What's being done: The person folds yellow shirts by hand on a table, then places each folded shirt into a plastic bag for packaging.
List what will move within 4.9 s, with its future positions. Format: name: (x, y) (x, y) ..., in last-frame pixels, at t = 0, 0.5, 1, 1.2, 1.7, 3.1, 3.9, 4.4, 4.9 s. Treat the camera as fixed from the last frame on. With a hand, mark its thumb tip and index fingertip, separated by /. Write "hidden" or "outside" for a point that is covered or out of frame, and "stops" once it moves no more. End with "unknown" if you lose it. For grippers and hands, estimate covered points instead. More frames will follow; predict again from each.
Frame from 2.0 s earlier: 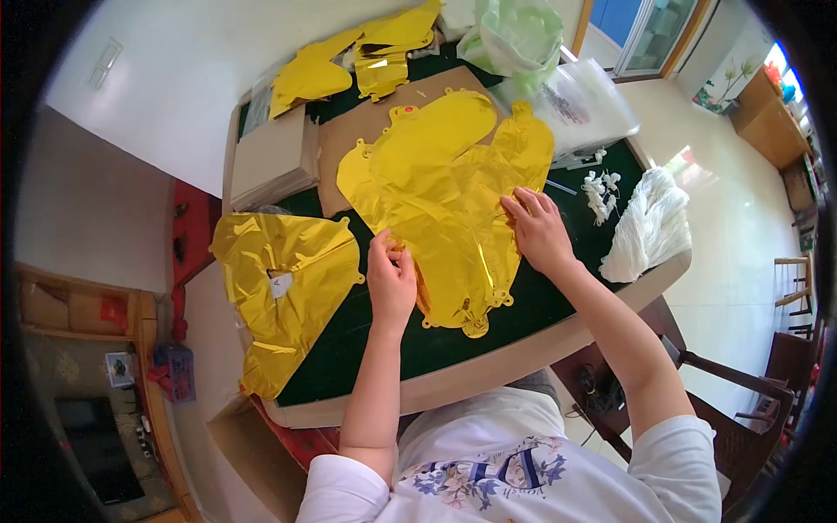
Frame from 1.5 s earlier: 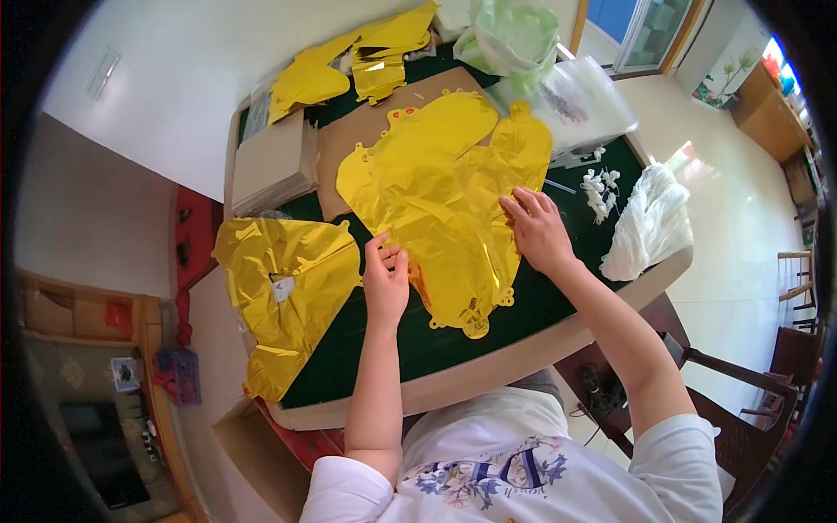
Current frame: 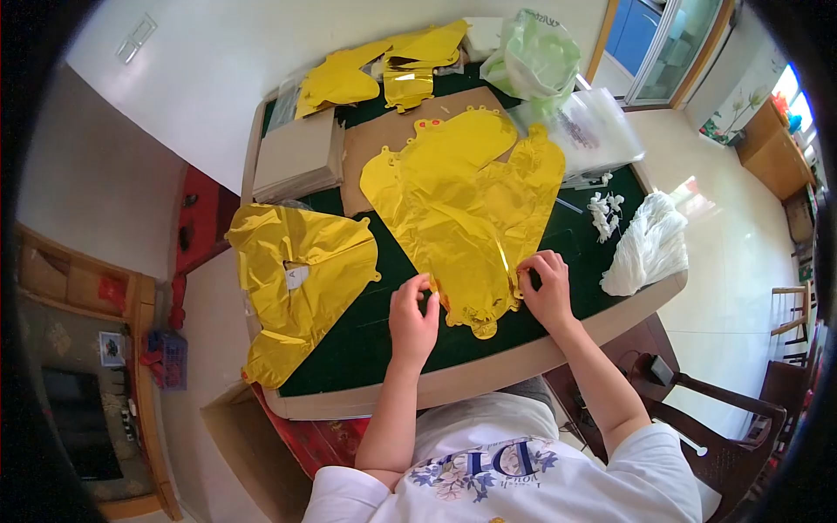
gold foil balloon: (462, 226) (463, 224) (463, 224) (463, 225) (463, 226) (461, 217) (471, 215) (473, 211) (477, 208)
left hand: (439, 297)/(431, 279) (464, 309)/(463, 283) (463, 308)/(459, 281) (461, 308)/(457, 280) (461, 308)/(456, 284) (419, 200)/(408, 191) (466, 201)/(450, 175) (485, 156)/(465, 116) (498, 150)/(471, 98)
right hand: (523, 272)/(526, 268) (508, 283)/(517, 277) (512, 283)/(519, 279) (518, 279)/(526, 276) (521, 270)/(527, 270) (503, 223)/(498, 207) stops

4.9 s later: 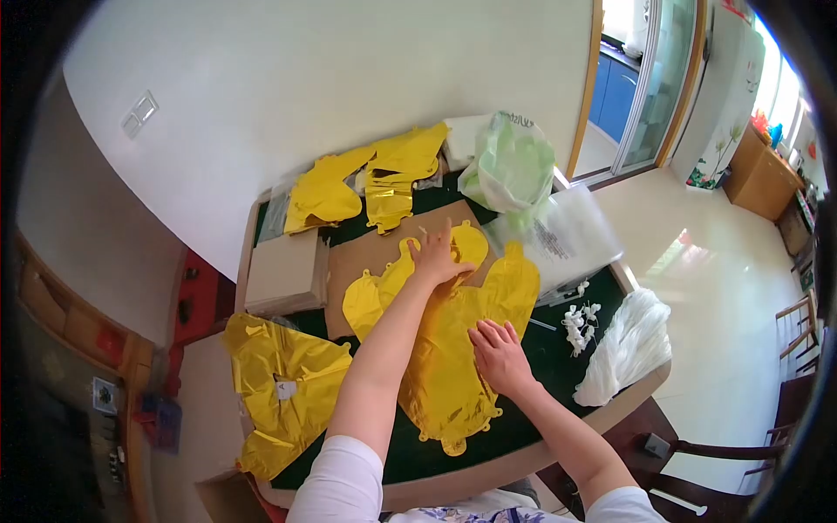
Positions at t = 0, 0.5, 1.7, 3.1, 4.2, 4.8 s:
gold foil balloon: (451, 333) (432, 343) (435, 348) (436, 350) (439, 351) (428, 357)
left hand: (473, 271)/(446, 218) (369, 299)/(366, 289) (389, 344)/(383, 332) (465, 438)/(467, 423) (434, 439)/(437, 428) (405, 433)/(415, 411)

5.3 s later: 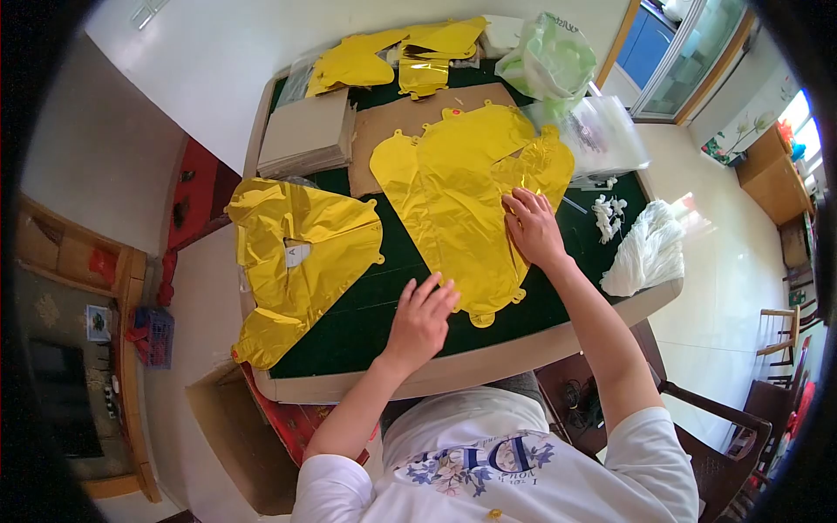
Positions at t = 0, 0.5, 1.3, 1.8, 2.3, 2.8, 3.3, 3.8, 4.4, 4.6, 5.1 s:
left hand: (442, 316)/(457, 293) (454, 308)/(464, 283) (452, 309)/(453, 302) (469, 313)/(470, 284) (486, 320)/(485, 290) (487, 321)/(487, 297) (487, 319)/(487, 296) (485, 309)/(487, 288) (457, 226)/(444, 199) (450, 226)/(436, 199) (457, 229)/(448, 204)

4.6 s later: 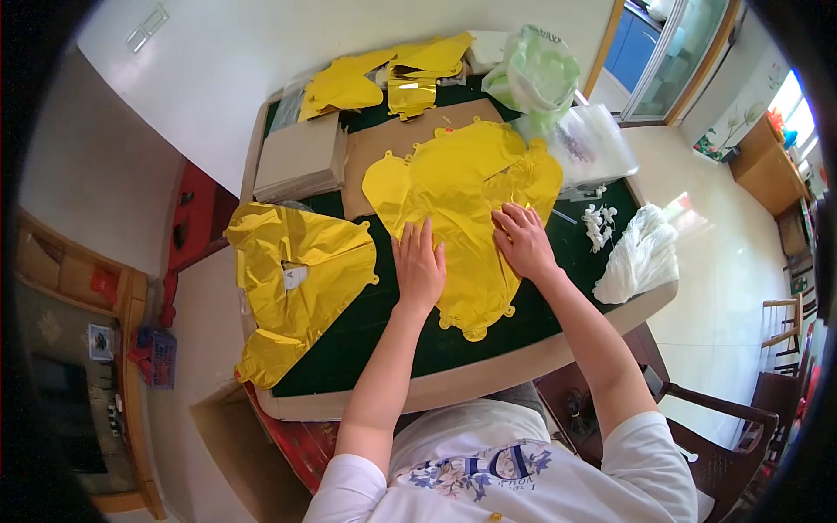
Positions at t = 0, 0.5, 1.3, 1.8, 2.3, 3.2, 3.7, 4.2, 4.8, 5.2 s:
left hand: (441, 244)/(427, 219) (448, 248)/(439, 224) (488, 279)/(483, 250) (487, 280)/(482, 251) (486, 280)/(481, 252) (487, 280)/(482, 251) (444, 236)/(437, 221) (417, 211)/(411, 199) (412, 202)/(399, 193) (415, 199)/(403, 190)
right hand: (499, 232)/(499, 213) (498, 232)/(498, 213) (499, 232)/(498, 212) (496, 234)/(498, 210) (516, 200)/(523, 199) (491, 234)/(482, 218) (480, 229)/(476, 210) stops

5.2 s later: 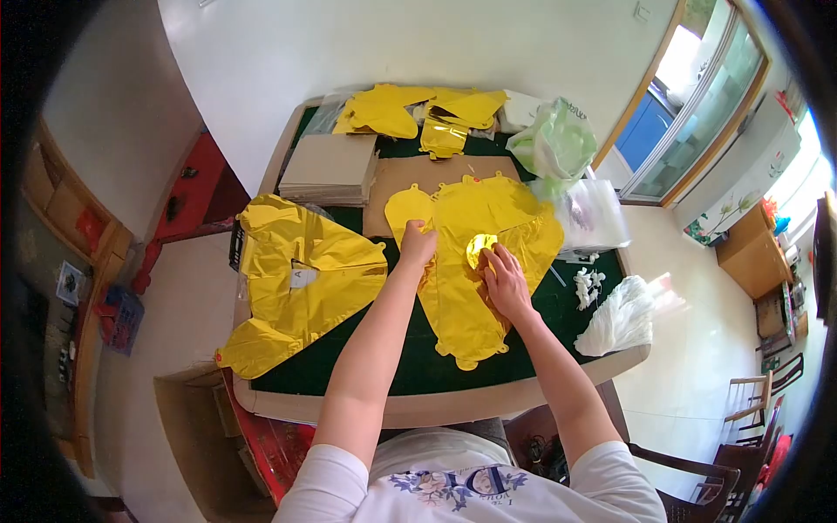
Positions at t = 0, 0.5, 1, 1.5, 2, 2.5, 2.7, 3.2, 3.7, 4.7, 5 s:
left hand: (430, 233)/(419, 223) (436, 239)/(429, 242) (438, 239)/(431, 241) (435, 213)/(421, 215) (442, 214)/(423, 210) (432, 214)/(422, 213) (432, 247)/(429, 241) (452, 327)/(459, 314) (464, 346)/(469, 330) (481, 361)/(484, 352) (484, 364)/(488, 354)

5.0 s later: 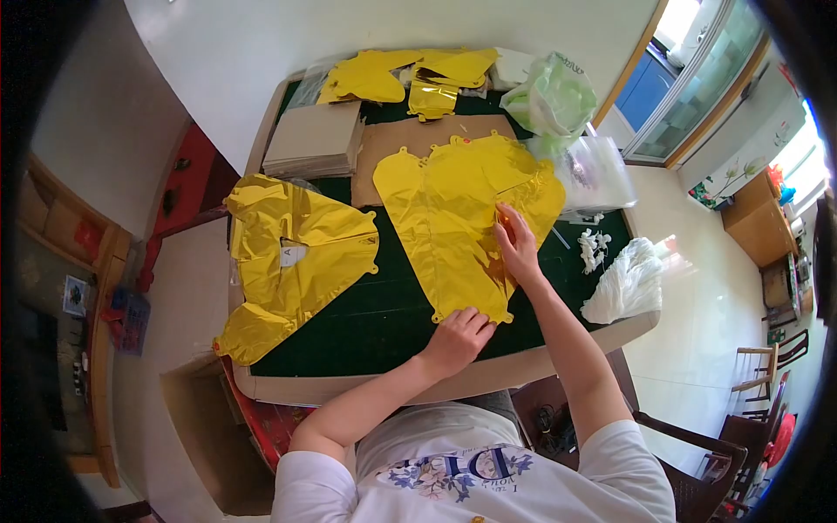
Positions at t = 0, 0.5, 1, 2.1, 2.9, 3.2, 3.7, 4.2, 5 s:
left hand: (485, 335)/(488, 324) (462, 296)/(466, 277) unknown
right hand: (497, 226)/(499, 208) (499, 231)/(496, 209) (507, 225)/(501, 213) (503, 228)/(493, 217) (499, 235)/(488, 226) (500, 232)/(489, 224) (489, 228)/(487, 211) (487, 230)/(486, 213) (527, 156)/(536, 142)

